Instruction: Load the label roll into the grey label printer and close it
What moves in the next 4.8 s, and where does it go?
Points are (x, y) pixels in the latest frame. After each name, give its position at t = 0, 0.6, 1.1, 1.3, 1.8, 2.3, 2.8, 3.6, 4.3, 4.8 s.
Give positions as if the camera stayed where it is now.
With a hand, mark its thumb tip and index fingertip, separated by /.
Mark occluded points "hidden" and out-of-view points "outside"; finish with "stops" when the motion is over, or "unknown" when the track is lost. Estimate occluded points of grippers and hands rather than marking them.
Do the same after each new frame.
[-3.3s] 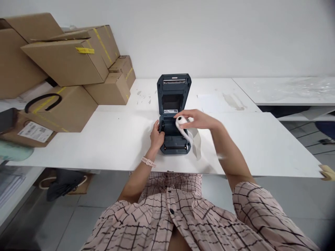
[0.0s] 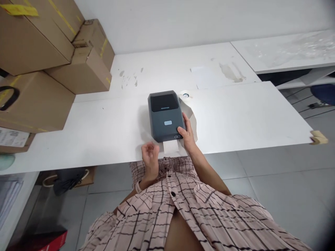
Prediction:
grey label printer: hidden (166, 116) (166, 117) (167, 112) (163, 100) (164, 102) (165, 105) (165, 102) stops
small narrow label roll: (171, 146) (170, 145) (171, 146) (171, 146) (165, 117) (163, 122) (212, 111) (200, 119) stops
large wide label roll: (186, 98) (186, 98) (186, 98) (186, 98) (186, 98) (186, 98) (186, 98) (183, 98) (164, 113) (162, 113)
left hand: (158, 142)/(155, 139) (171, 145)/(168, 154) (154, 132)/(149, 122) (141, 119)/(139, 105) (159, 117)/(150, 103) (154, 119)/(149, 102) (154, 119)/(150, 104) unknown

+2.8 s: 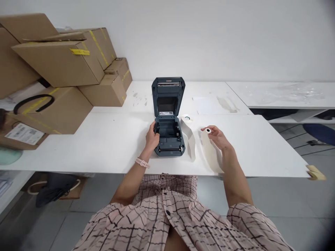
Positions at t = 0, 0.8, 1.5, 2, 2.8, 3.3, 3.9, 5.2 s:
grey label printer: (169, 124) (169, 122) (170, 119) (169, 120) (168, 123) (169, 131) stops
small narrow label roll: (208, 133) (201, 134) stops
large wide label roll: (187, 121) (185, 120) (167, 131) (165, 130) (171, 164) stops
right hand: (206, 136)/(207, 130) (185, 126)/(183, 118) (168, 137)/(165, 128) (168, 155)/(165, 146) (185, 110)/(184, 98) (186, 121)/(177, 118) (179, 141)/(186, 129) (167, 145)/(165, 137)

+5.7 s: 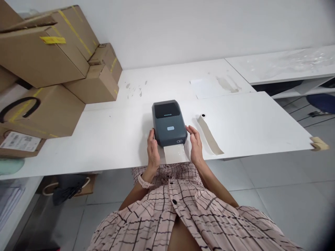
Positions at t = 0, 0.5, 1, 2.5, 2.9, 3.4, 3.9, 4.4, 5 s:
grey label printer: (170, 123) (170, 123) (167, 110) stops
small narrow label roll: (203, 120) (203, 120) (203, 120) (203, 120) (202, 119) (168, 124) stops
left hand: (154, 139)/(152, 129) (152, 138)/(152, 127) (159, 122)/(153, 113) (158, 126)/(155, 115) (158, 126)/(155, 114) (159, 126)/(156, 114) (160, 125)/(155, 115) (163, 123)/(155, 114) (168, 133)/(155, 124)
right hand: (191, 134)/(189, 126) (193, 134)/(190, 125) (178, 90)/(187, 69) (196, 109)/(194, 97) (199, 120)/(191, 116) (167, 125)/(164, 120) (171, 144)/(166, 136) (173, 145)/(167, 136) (189, 94)/(183, 78)

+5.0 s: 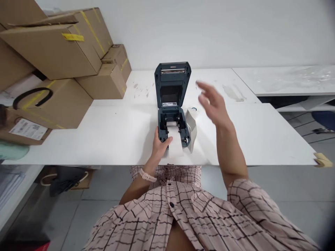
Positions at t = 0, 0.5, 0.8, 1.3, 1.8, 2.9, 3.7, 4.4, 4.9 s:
grey label printer: (173, 114) (174, 121) (174, 125) (173, 125) (173, 126) (175, 121) (172, 112) stops
small narrow label roll: (172, 126) (172, 126) (172, 126) (172, 126) (176, 153) (172, 127) (172, 125) (216, 125) (205, 128)
left hand: (172, 135)/(159, 125) (160, 140)/(155, 133) (164, 131)/(153, 124) (167, 134)/(162, 127) (178, 150)/(173, 158) (157, 116)/(153, 107) (163, 126)/(158, 111) stops
right hand: (197, 99)/(193, 83) (194, 98)/(180, 96) (182, 130)/(187, 118) (182, 132)/(189, 121) (183, 131)/(192, 119) (199, 104)/(199, 86) (170, 124)/(168, 125) (216, 126)/(212, 120) (204, 120)/(202, 106)

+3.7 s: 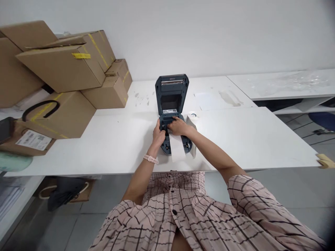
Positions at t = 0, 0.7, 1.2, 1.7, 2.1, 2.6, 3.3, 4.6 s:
grey label printer: (173, 119) (173, 121) (172, 120) (173, 120) (173, 119) (173, 119) (173, 116) (176, 131)
small narrow label roll: (173, 130) (216, 129) (206, 131) stops
large wide label roll: (193, 118) (193, 118) (193, 118) (180, 123) (171, 126) (172, 127) (174, 127) (178, 159)
left hand: (165, 131)/(159, 118) (165, 131)/(159, 118) (164, 132)/(158, 118) (165, 132)/(159, 118) (165, 131)/(159, 117) (165, 131)/(160, 117) (183, 155)/(183, 144) (172, 142)/(163, 136)
right hand: (172, 130)/(170, 131) (216, 130)/(212, 125) (204, 125)/(201, 112) unknown

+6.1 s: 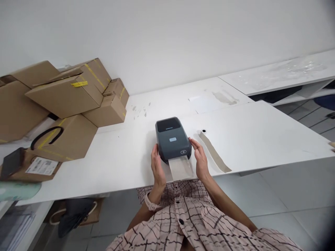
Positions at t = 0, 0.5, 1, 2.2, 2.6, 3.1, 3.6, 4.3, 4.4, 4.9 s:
grey label printer: (173, 139) (168, 126) (168, 125) (171, 129) stops
small narrow label roll: (203, 135) (203, 135) (203, 135) (203, 135) (203, 135) (203, 135) (199, 137) (169, 142) stops
large wide label roll: (180, 167) (180, 167) (168, 135) (190, 123) stops
left hand: (156, 155)/(154, 144) (165, 139)/(157, 131) (164, 142)/(160, 130) (163, 143)/(158, 131) (163, 143)/(158, 131) (163, 143)/(159, 131) (163, 143)/(159, 130) (165, 140)/(158, 131) stops
right hand: (195, 148)/(191, 138) (173, 102)/(176, 89) (166, 138)/(159, 127) (202, 125)/(198, 116) (194, 135)/(188, 131) (207, 132)/(208, 131) (194, 142)/(189, 137) (174, 152)/(168, 152) (175, 157)/(168, 154) (174, 161)/(167, 156)

